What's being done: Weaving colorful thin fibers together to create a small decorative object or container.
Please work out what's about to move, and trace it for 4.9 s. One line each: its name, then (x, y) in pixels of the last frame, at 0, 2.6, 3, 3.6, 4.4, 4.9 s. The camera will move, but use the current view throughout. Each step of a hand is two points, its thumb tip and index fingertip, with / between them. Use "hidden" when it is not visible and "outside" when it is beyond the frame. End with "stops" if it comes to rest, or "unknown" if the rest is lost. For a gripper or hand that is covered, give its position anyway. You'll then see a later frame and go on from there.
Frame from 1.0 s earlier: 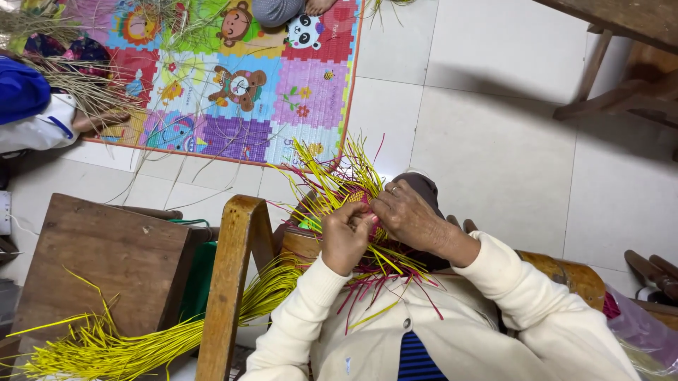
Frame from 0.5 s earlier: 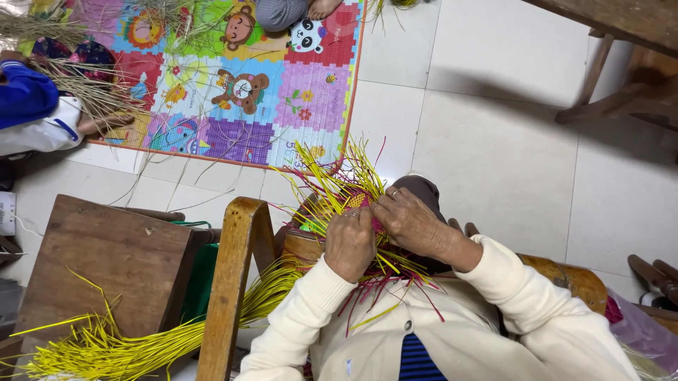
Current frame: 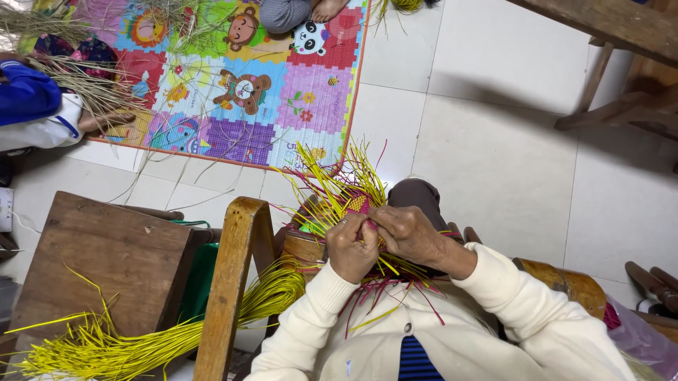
magenta fiber strip: hidden (340, 263) (335, 268) (365, 220) (396, 172) hidden
right hand: (376, 223)/(369, 220) (390, 195)/(386, 200) (391, 193)/(387, 198) (384, 219)/(378, 221) (438, 164)/(431, 163) (436, 169)/(429, 169)

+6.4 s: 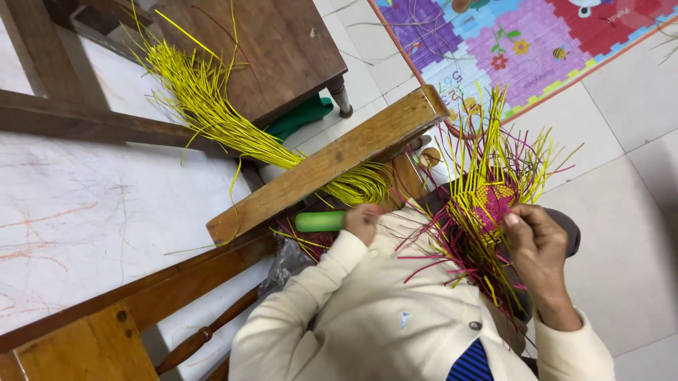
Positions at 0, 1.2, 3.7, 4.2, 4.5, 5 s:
magenta fiber strip: hidden (574, 205) hidden hidden outside (554, 348)
left hand: (376, 213)/(376, 208) (380, 182)/(384, 180) unknown
right hand: (511, 215)/(505, 217) (581, 228)/(578, 229) outside outside outside (595, 337)/(596, 327)

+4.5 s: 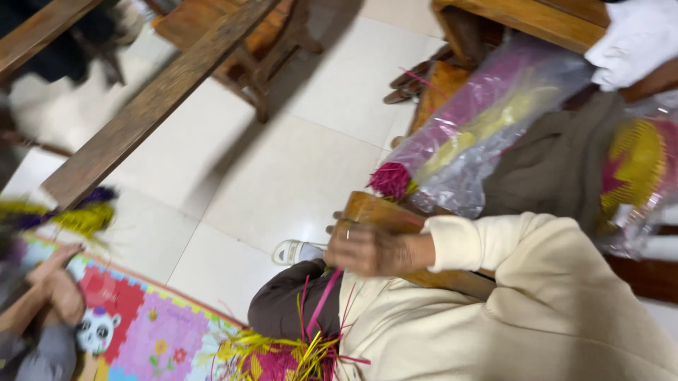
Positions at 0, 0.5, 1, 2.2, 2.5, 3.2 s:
magenta fiber strip: (324, 300) outside (264, 316) (319, 378) (324, 366) outside
single yellow fiber strip: hidden outside (257, 334) (278, 334) (277, 330) outside
right hand: (345, 260)/(331, 259) outside (256, 303)/(260, 308) outside (279, 343)/(279, 343) outside

